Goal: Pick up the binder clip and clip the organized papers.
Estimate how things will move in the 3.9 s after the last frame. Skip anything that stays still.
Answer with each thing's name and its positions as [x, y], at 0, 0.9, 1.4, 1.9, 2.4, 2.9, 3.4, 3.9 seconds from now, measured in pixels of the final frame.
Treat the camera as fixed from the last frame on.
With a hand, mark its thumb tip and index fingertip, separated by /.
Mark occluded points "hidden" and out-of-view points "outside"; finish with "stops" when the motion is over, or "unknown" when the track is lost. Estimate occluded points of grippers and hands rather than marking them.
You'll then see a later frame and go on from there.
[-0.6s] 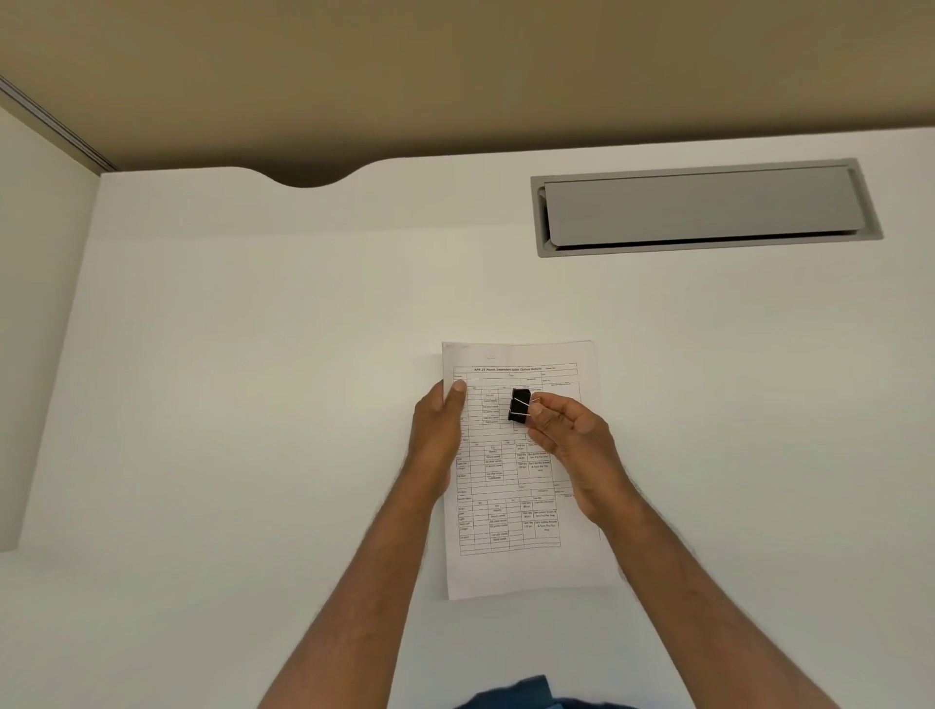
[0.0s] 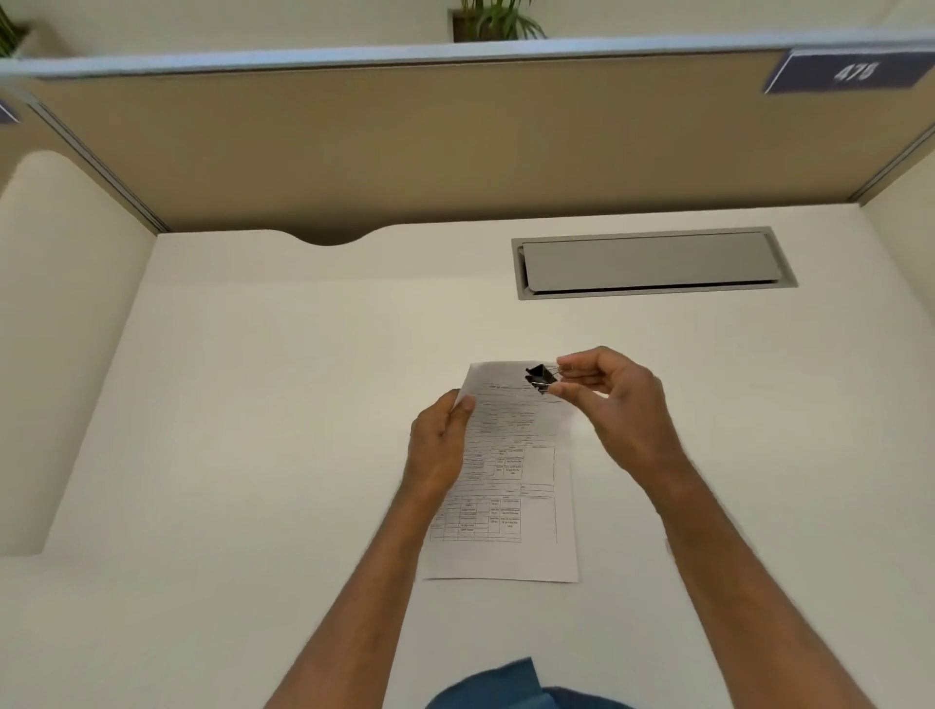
black binder clip: [541, 379] [544, 428] [534, 422] [459, 375] [424, 322] [448, 337] [422, 281] [395, 218]
stack of printed papers: [508, 468] [528, 522] [543, 538] [528, 517] [510, 457] [504, 453] [464, 372] [435, 297]
left hand: [469, 395]/[484, 407] [492, 444]/[518, 446] [496, 448]/[508, 461] [436, 418]/[460, 422] [415, 373]/[437, 368] [440, 461]/[453, 451] [408, 397]/[417, 409] [378, 307]/[373, 310]
right hand: [553, 388]/[560, 367] [561, 426]/[557, 405] [543, 435]/[537, 365] [601, 429]/[618, 375] [577, 497]/[576, 476] [562, 484]/[561, 464] [521, 396]/[519, 384] [481, 309]/[490, 291]

